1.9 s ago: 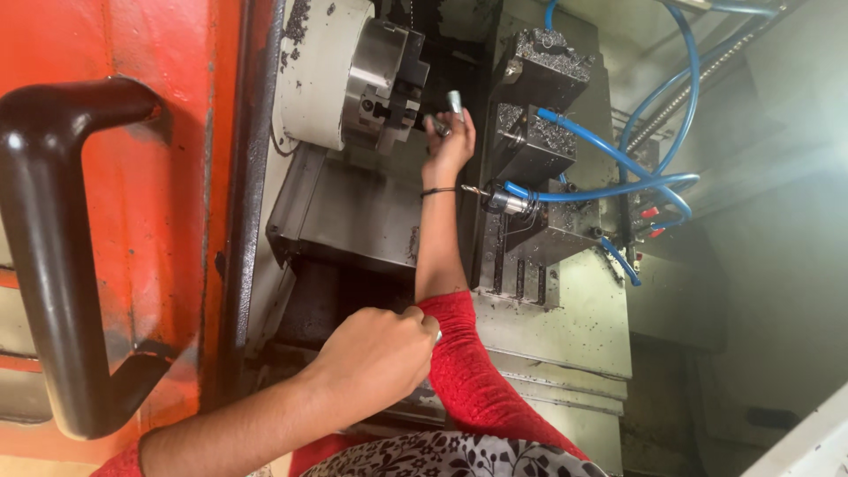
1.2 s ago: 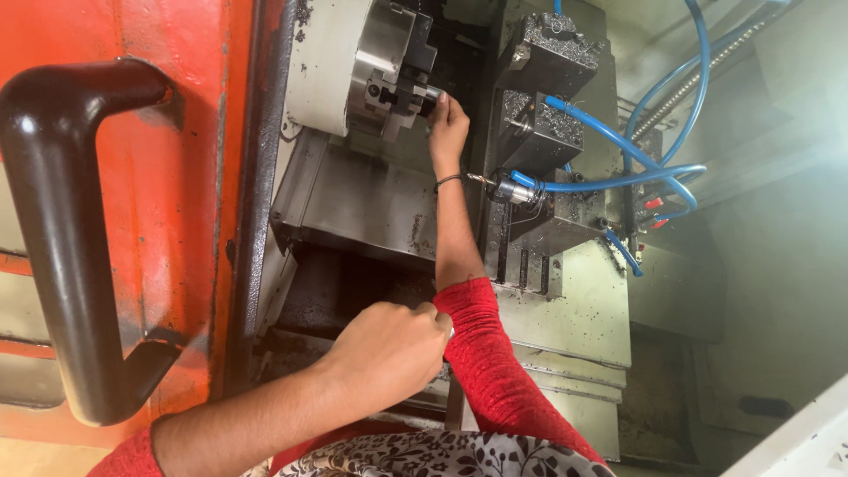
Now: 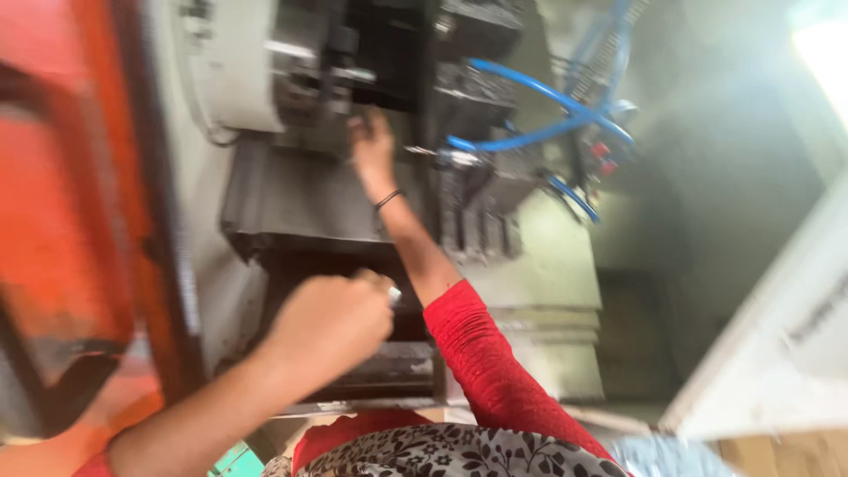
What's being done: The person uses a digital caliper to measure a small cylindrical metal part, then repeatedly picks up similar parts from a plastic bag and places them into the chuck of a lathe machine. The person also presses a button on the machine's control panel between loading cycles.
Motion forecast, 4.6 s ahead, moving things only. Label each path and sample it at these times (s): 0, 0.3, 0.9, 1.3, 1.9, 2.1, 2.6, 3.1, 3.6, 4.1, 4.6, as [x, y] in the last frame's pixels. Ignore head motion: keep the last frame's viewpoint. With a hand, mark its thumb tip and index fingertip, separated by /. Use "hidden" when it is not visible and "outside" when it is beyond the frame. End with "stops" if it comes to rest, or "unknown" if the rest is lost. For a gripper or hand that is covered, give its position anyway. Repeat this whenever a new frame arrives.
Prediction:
small silver metal cylinder: hidden [448, 353] [796, 410] outside outside outside outside stops
small silver metal cylinder: [391, 293] [376, 339] outside outside outside outside outside outside outside outside outside
left hand: [375, 314]/[368, 306] [382, 350]/[375, 331] outside outside outside outside outside outside outside outside outside
right hand: [354, 120]/[362, 107] [430, 305]/[421, 289] [801, 344]/outside [603, 424]/[601, 413] outside outside outside outside outside outside outside

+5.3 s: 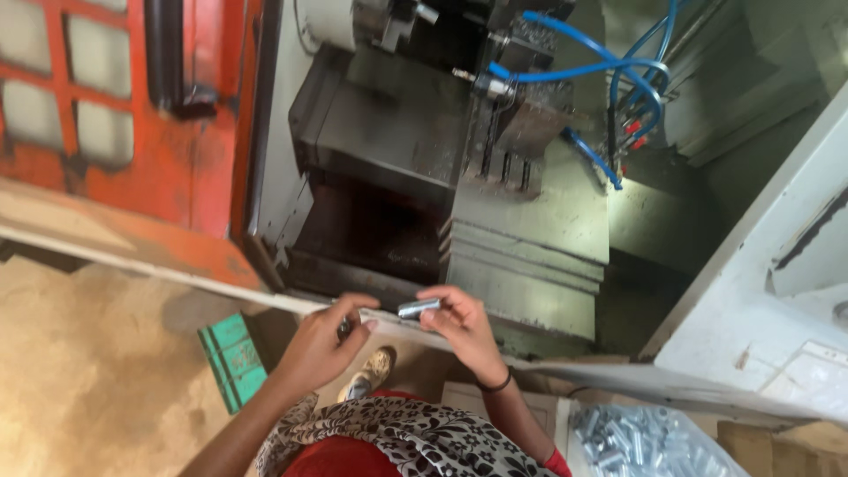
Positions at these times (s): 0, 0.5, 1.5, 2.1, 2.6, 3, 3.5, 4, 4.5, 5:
small silver metal cylinder: [425, 13] [425, 13] outside outside outside outside [476, 156] [731, 271] [653, 272] [592, 406]
small silver metal cylinder: [419, 307] [425, 158] outside outside outside outside outside hidden hidden hidden
left hand: [370, 326]/[373, 304] [419, 82]/[437, 68] [403, 107]/[419, 95] [407, 107]/[422, 95] [408, 107]/[419, 97] [409, 108]/[420, 98] [414, 98]/[449, 78] [386, 304]/[402, 296] [365, 322]/[376, 317] [381, 328]/[390, 325]
right hand: [424, 312]/[418, 295] [410, 87]/[415, 83] outside outside outside outside [462, 187]/[465, 152] [729, 261]/[837, 263] [638, 289]/[649, 262] [580, 417]/[575, 401]

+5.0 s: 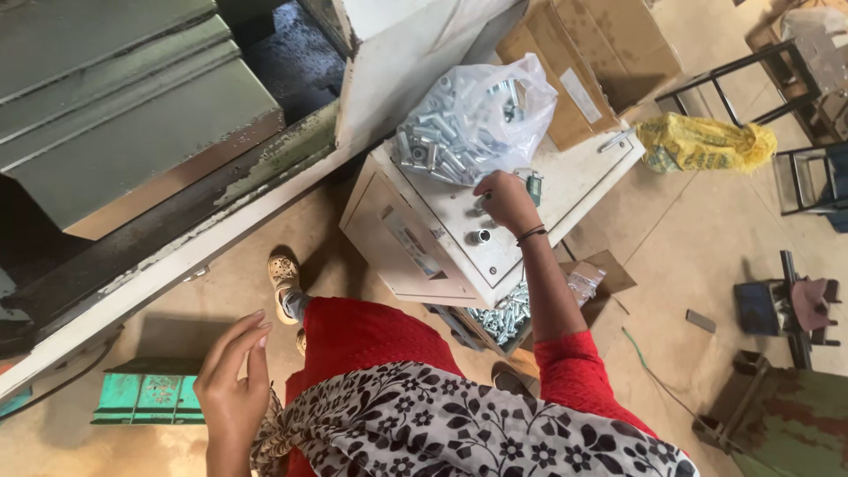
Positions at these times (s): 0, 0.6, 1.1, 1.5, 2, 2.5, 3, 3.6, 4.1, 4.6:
small silver metal cylinder: [484, 203] [514, 233] stops
small silver metal cylinder: hidden [265, 362] [262, 369] [257, 395] [261, 388] [261, 392] [244, 378] [212, 258] outside outside
small silver metal cylinder: hidden hidden [268, 390] [262, 406] [254, 428] [250, 426] [233, 428] [151, 371] hidden hidden
left hand: [261, 336]/[264, 326] [279, 350]/[274, 331] [291, 363]/[256, 340] [278, 393]/[247, 373] [272, 394]/[250, 386] [269, 392]/[250, 383] [253, 395]/[229, 384] [162, 343]/[150, 333] outside outside
right hand: [487, 203]/[476, 194] [504, 202]/[507, 186] [360, 266]/[339, 246] [266, 378]/[249, 367] [279, 359]/[271, 359] [276, 363]/[272, 373] [269, 366]/[244, 356] [231, 247]/[214, 234] outside outside

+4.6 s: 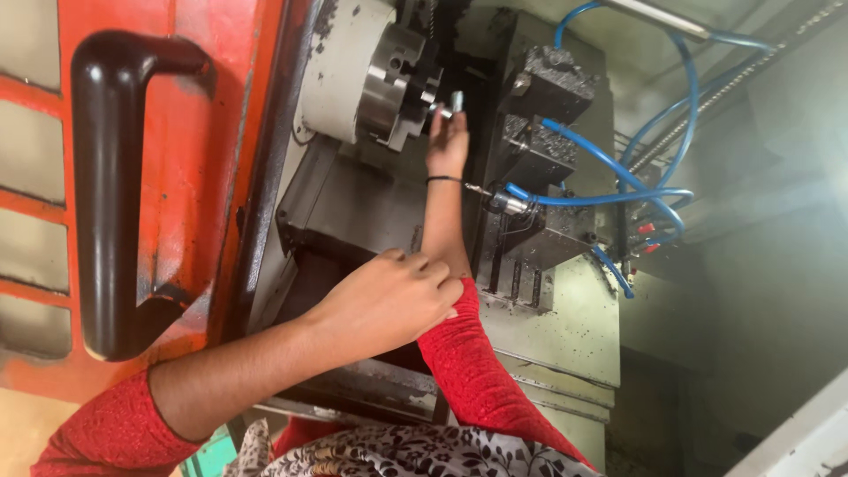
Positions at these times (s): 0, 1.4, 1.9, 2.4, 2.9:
small silver metal cylinder: [441, 110] hidden hidden hidden [701, 455]
small silver metal cylinder: [457, 102] [432, 73] [428, 70] [426, 84] hidden
left hand: [450, 316]/[436, 295] [454, 292]/[436, 272] [446, 296]/[436, 279] [434, 285]/[430, 270] [366, 346]/[358, 345]
right hand: [466, 111]/[464, 104] [435, 77]/[431, 74] [424, 77]/[427, 66] [397, 154]/[420, 119] [693, 427]/[723, 423]

